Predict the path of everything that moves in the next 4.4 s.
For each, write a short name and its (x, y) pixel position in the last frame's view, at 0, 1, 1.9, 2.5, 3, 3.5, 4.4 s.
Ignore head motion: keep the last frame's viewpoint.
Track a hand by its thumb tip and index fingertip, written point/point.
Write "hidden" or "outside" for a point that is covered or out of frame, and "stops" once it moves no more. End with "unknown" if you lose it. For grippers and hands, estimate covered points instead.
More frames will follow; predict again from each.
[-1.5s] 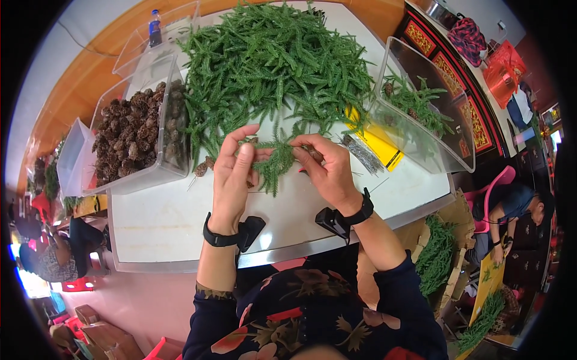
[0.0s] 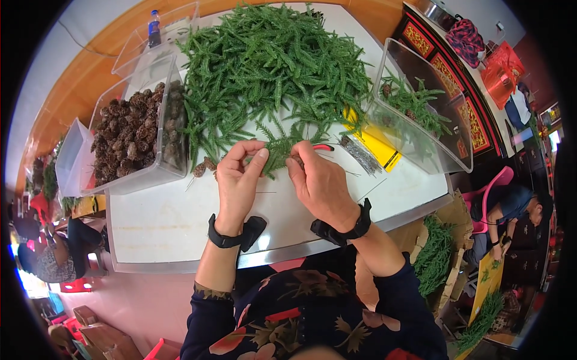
green artificial pine sprig: (279, 151) (275, 163) (280, 181) (288, 199) (294, 216) (298, 231) (297, 230)
small brown wired pine cone: (297, 160) (290, 163) (285, 195) (279, 212) (286, 225) (287, 237) (286, 234)
left hand: (265, 152)/(263, 145) (265, 155)/(271, 150) (278, 182)/(275, 177) (276, 200)/(275, 196) (284, 211)/(284, 207) (287, 219)/(287, 217) (291, 219)/(289, 216)
right hand: (290, 164)/(295, 157) (291, 170)/(292, 148) (296, 191)/(302, 160) (311, 188)/(309, 179) (297, 203)/(293, 197) (298, 213)/(298, 206) (302, 214)/(294, 208)

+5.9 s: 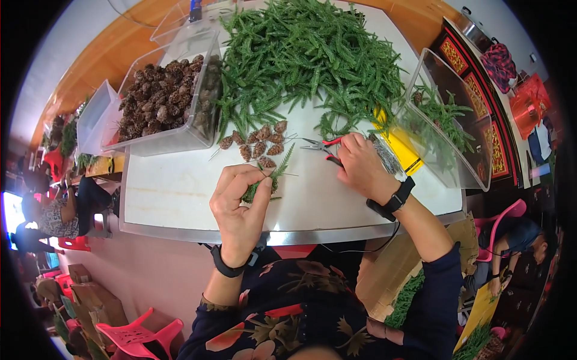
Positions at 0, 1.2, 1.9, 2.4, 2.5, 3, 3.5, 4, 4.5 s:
green artificial pine sprig: (269, 183) (269, 174) (284, 205) (287, 230) (287, 230) (283, 234) (274, 205) (270, 217) (274, 236)
small brown wired pine cone: hidden hidden (269, 209) (266, 228) (265, 228) (264, 231) (264, 206) (256, 211) (256, 226)
red-handled needle-nose pliers: (326, 148) (316, 132) (319, 175) (312, 198) (312, 197) (308, 198) (307, 190) (311, 185) (306, 203)
left hand: (266, 181)/(263, 173) (271, 175)/(269, 169) (275, 189)/(277, 191) (274, 210)/(275, 214) (270, 214)/(274, 216) (270, 214)/(275, 215) (273, 190)/(272, 187) (263, 190)/(265, 187) (266, 212)/(273, 208)
right hand: (339, 166)/(343, 157) (294, 162)/(295, 159) (332, 192)/(333, 181) (334, 209)/(333, 199) (334, 210)/(334, 199) (330, 209)/(332, 199) (328, 216)/(334, 208) (330, 204)/(331, 192) (329, 215)/(330, 206)

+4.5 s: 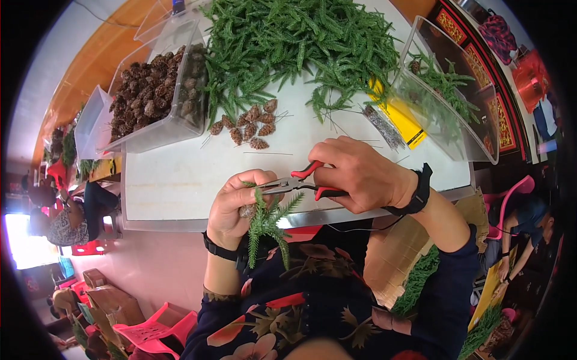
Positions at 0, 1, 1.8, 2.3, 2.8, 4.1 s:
green artificial pine sprig: (267, 220) (270, 207) (269, 209) (269, 210) (270, 225) (273, 216)
red-handled needle-nose pliers: (299, 183) (307, 175) (307, 181) (314, 174) (312, 186) (313, 181)
left hand: (256, 195)/(265, 190) (271, 185)/(272, 183) (276, 189)/(275, 187) (273, 185)/(275, 183) (276, 203)/(278, 201) (279, 194)/(284, 191)
right hand: (326, 194)/(326, 185) (328, 188)/(306, 161) (327, 201)/(313, 179) (331, 189)/(314, 161) (332, 187)/(312, 172) (333, 189)/(318, 167)

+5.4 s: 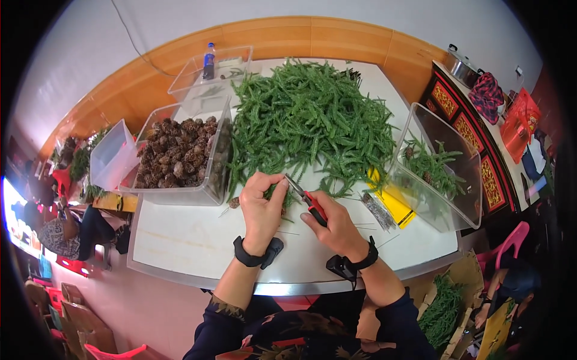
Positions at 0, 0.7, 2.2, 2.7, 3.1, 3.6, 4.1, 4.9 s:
green artificial pine sprig: (283, 198) (278, 200) (283, 202) (285, 203) (289, 204) (293, 211) (291, 203) (293, 207)
red-handled needle-nose pliers: (306, 197) (301, 197) (306, 201) (307, 201) (313, 196) (313, 189) (320, 197) (318, 210)
left hand: (284, 182)/(281, 179) (277, 185)/(275, 180) (280, 191)/(282, 188) (281, 189)/(281, 185) (284, 191)/(285, 183) (289, 194)/(292, 189) (289, 193)/(291, 188) (290, 196)/(291, 194)
right hand: (304, 216)/(309, 199) (301, 216)/(305, 197) (307, 220)/(309, 199) (309, 219)/(310, 200) (316, 213)/(318, 193) (343, 188)/(329, 172) (328, 220)/(327, 193) (316, 234)/(315, 208)

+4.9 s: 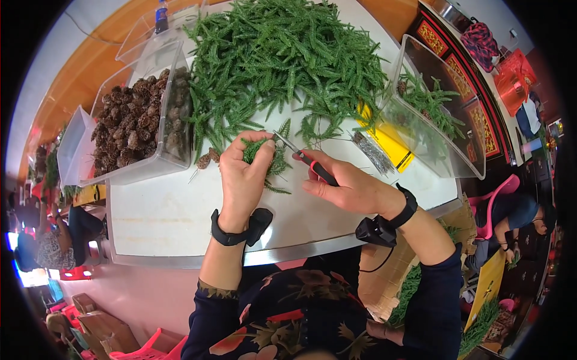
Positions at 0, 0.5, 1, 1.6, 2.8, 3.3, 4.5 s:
green artificial pine sprig: (272, 157) (275, 162) (274, 165) (269, 167) (278, 166) (278, 173) (288, 167)
small brown wired pine cone: hidden hidden hidden (262, 172) (272, 166) (267, 170) hidden
red-handled needle-nose pliers: (305, 158) (307, 159) (304, 164) (300, 159) (307, 161) (307, 164) (308, 125)
left hand: (268, 144)/(269, 141) (273, 145)/(273, 144) (269, 146)/(269, 148) (264, 146)/(267, 145) (274, 147)/(275, 145) (271, 150)/(274, 151) (293, 164)/(290, 153)
right hand: (305, 189)/(300, 155) (308, 186)/(305, 151) (306, 190)/(308, 165) (302, 184)/(303, 162) (308, 188)/(306, 162) (306, 190)/(303, 165) (301, 142)/(306, 141)

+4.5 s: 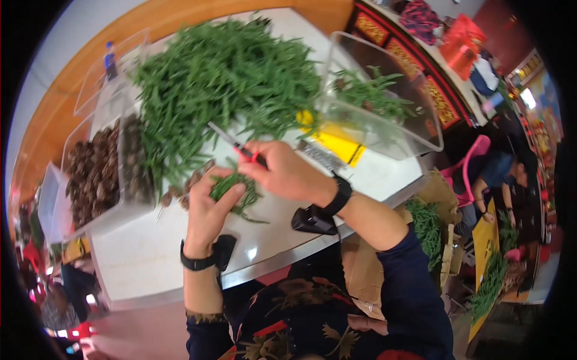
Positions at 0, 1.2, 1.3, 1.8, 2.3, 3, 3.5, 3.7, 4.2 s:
red-handled needle-nose pliers: (241, 149) (267, 178) (266, 177) (269, 182) stops
small brown wired pine cone: hidden (221, 194) (220, 190) (213, 212) (234, 221) (284, 221) (263, 185) (250, 156) (261, 155)
green artificial pine sprig: hidden hidden hidden hidden hidden hidden (223, 144) (214, 143) (185, 154)
left hand: (242, 186)/(238, 177) (225, 200)/(221, 190) (227, 198)/(220, 189) (227, 210)/(208, 213) (242, 223)/(229, 216) (225, 72)/(223, 71) (180, 157)/(192, 149) (194, 166)/(201, 159) (194, 182)/(203, 181)
right hand: (244, 165)/(249, 163) (273, 190)/(280, 169) (271, 193)/(278, 171) (242, 210)/(247, 196) (236, 208)/(238, 208) (286, 206)/(284, 210) (261, 159)/(258, 170) (249, 131)/(242, 141) (262, 129)/(255, 140)

